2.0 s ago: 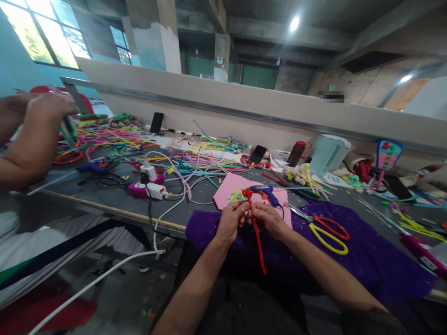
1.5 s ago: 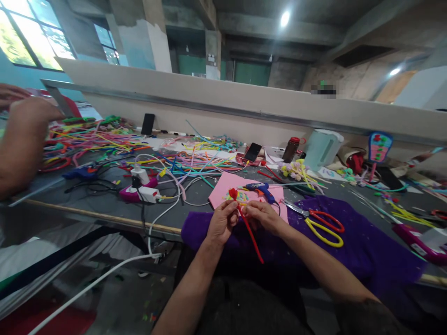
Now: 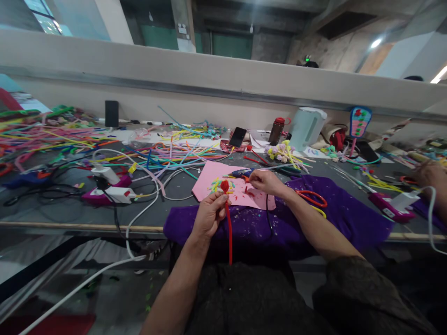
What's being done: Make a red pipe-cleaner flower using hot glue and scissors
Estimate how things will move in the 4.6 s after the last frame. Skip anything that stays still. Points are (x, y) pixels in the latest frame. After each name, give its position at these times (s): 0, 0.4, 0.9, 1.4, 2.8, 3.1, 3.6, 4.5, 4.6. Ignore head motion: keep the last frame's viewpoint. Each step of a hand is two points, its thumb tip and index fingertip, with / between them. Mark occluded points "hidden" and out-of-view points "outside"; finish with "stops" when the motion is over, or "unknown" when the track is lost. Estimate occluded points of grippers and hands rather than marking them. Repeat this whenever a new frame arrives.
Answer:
short red pipe-cleaner piece: (248, 192) (248, 192) (249, 186) (245, 189) (242, 190) (236, 192) (233, 194) hidden hidden
right hand: (253, 183)/(249, 182) (251, 190)/(251, 191) (252, 186)/(248, 185) (247, 189)/(245, 187) (243, 185)/(244, 190) (239, 187)/(241, 192) (242, 185)/(246, 189) (239, 195)/(240, 200) (239, 194)/(240, 199)

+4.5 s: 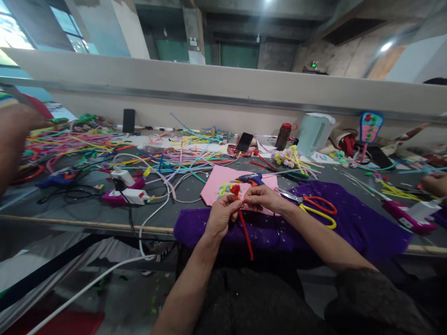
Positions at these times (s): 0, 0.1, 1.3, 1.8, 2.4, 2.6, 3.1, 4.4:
left hand: (242, 202)/(238, 202) (242, 202)/(240, 203) (242, 201)/(242, 207) (241, 200)/(240, 208) (241, 201)/(240, 209) (241, 202)/(241, 210) (239, 200)/(239, 208) (233, 197)/(238, 200)

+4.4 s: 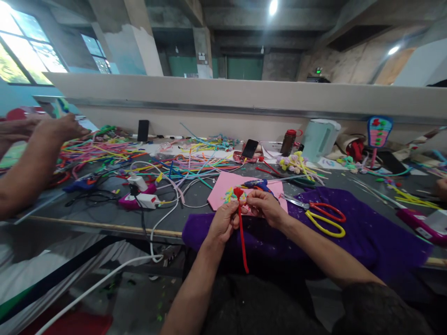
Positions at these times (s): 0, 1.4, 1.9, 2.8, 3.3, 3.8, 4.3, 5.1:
red pipe-cleaner flower with stem: (241, 225) (245, 226) (245, 226) (245, 223) (244, 224) (246, 224) (244, 223) (238, 216)
blue hot glue gun: (259, 185) (259, 185) (259, 185) (259, 185) (259, 185) (259, 185) (260, 184) (266, 178)
left hand: (239, 202)/(244, 205) (245, 206)/(246, 213) (243, 206)/(242, 212) (242, 204)/(244, 210) (244, 205)/(245, 210) (246, 206)/(245, 212) (242, 204)/(241, 209) (234, 200)/(233, 200)
right hand: (247, 201)/(251, 203) (248, 202)/(248, 205) (248, 201)/(251, 205) (248, 202)/(251, 206) (248, 198)/(249, 202) (246, 199)/(247, 204) (266, 191)/(270, 190) (271, 183)/(273, 185)

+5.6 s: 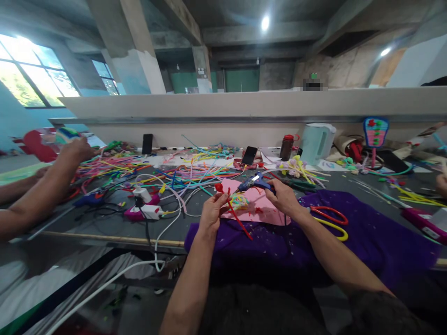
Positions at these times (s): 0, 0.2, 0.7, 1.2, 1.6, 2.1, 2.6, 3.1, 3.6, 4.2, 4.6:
red pipe-cleaner flower with stem: (233, 211) (234, 213) (229, 209) (232, 212) (232, 210) (233, 210) (233, 211) (238, 215) (239, 215) (234, 213) (224, 205)
blue hot glue gun: (256, 182) (255, 183) (255, 182) (254, 184) (255, 184) (257, 182) (256, 184) (248, 188) (247, 188) (250, 183) (262, 179)
short red pipe-cleaner piece: (228, 194) (231, 195) (222, 193) (229, 195) (226, 194) (227, 194) (228, 195) hidden hidden (228, 196) (216, 192)
left hand: (228, 195)/(226, 194) (231, 197)/(229, 197) (224, 195)/(222, 195) (228, 199)/(225, 197) (226, 197)/(224, 195) (227, 198)/(225, 197) (228, 199)/(226, 196) (233, 203)/(232, 198) (234, 203)/(234, 198) (227, 201)/(225, 199) (216, 196)/(216, 196)
right hand: (268, 190)/(266, 186) (267, 191)/(266, 186) (267, 191)/(266, 186) (265, 193)/(264, 187) (265, 192)/(264, 187) (268, 190)/(267, 186) (266, 191)/(265, 191) (258, 196)/(257, 196) (257, 196)/(256, 196) (262, 192)/(260, 191) (270, 184)/(265, 183)

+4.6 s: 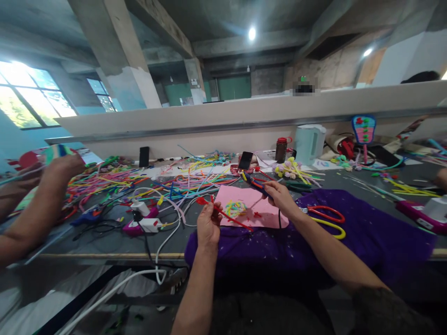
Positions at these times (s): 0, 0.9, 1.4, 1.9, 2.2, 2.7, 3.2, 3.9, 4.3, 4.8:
red pipe-cleaner flower with stem: (222, 213) (244, 203) (254, 186) (260, 187) (261, 189) (256, 187) (228, 187) (225, 191) (231, 196) (236, 202)
blue hot glue gun: (258, 184) (236, 181) (243, 172) (247, 171) (248, 172) (243, 173) (225, 172) (220, 173) (225, 173) (249, 166)
left hand: (214, 205)/(214, 205) (250, 201)/(252, 194) (259, 191)/(259, 184) (261, 191)/(262, 186) (262, 192)/(263, 189) (257, 193)/(258, 188) (235, 189)/(234, 186) (231, 191)/(230, 188) (233, 194)/(233, 192) (230, 190)/(229, 191)
right hand: (265, 189)/(261, 188) (256, 190)/(250, 194) (273, 177)/(269, 174) (266, 166)/(264, 163) (266, 165)/(264, 165) (272, 169)/(270, 172) (256, 193)/(254, 194) (253, 195)/(253, 197) (249, 185)/(242, 198) (257, 176)/(254, 179)

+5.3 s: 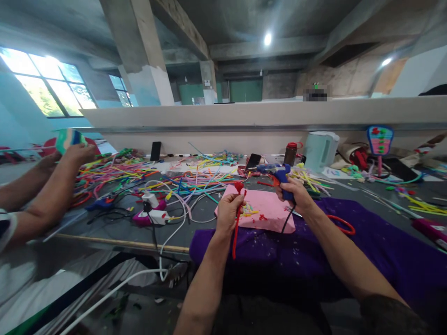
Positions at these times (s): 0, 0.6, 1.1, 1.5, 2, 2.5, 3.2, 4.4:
red pipe-cleaner flower with stem: (237, 218) (231, 229) (232, 227) (231, 228) (229, 233) (230, 233) stops
blue hot glue gun: (279, 175) (282, 180) (272, 186) (271, 187) (269, 192) (268, 199) (268, 198) (267, 201)
left hand: (245, 196)/(242, 200) (239, 201)/(240, 204) (238, 201)/(240, 204) (234, 202)/(236, 205) (231, 204)/(231, 208) (232, 206)/(233, 209) (233, 207)/(235, 211) (233, 207)/(235, 212)
right hand: (281, 186)/(280, 185) (281, 190)/(278, 188) (274, 200)/(270, 192) (272, 201)/(268, 194) (271, 206)/(265, 197) (269, 210)/(263, 208) (269, 210)/(266, 210) (268, 214)/(267, 211)

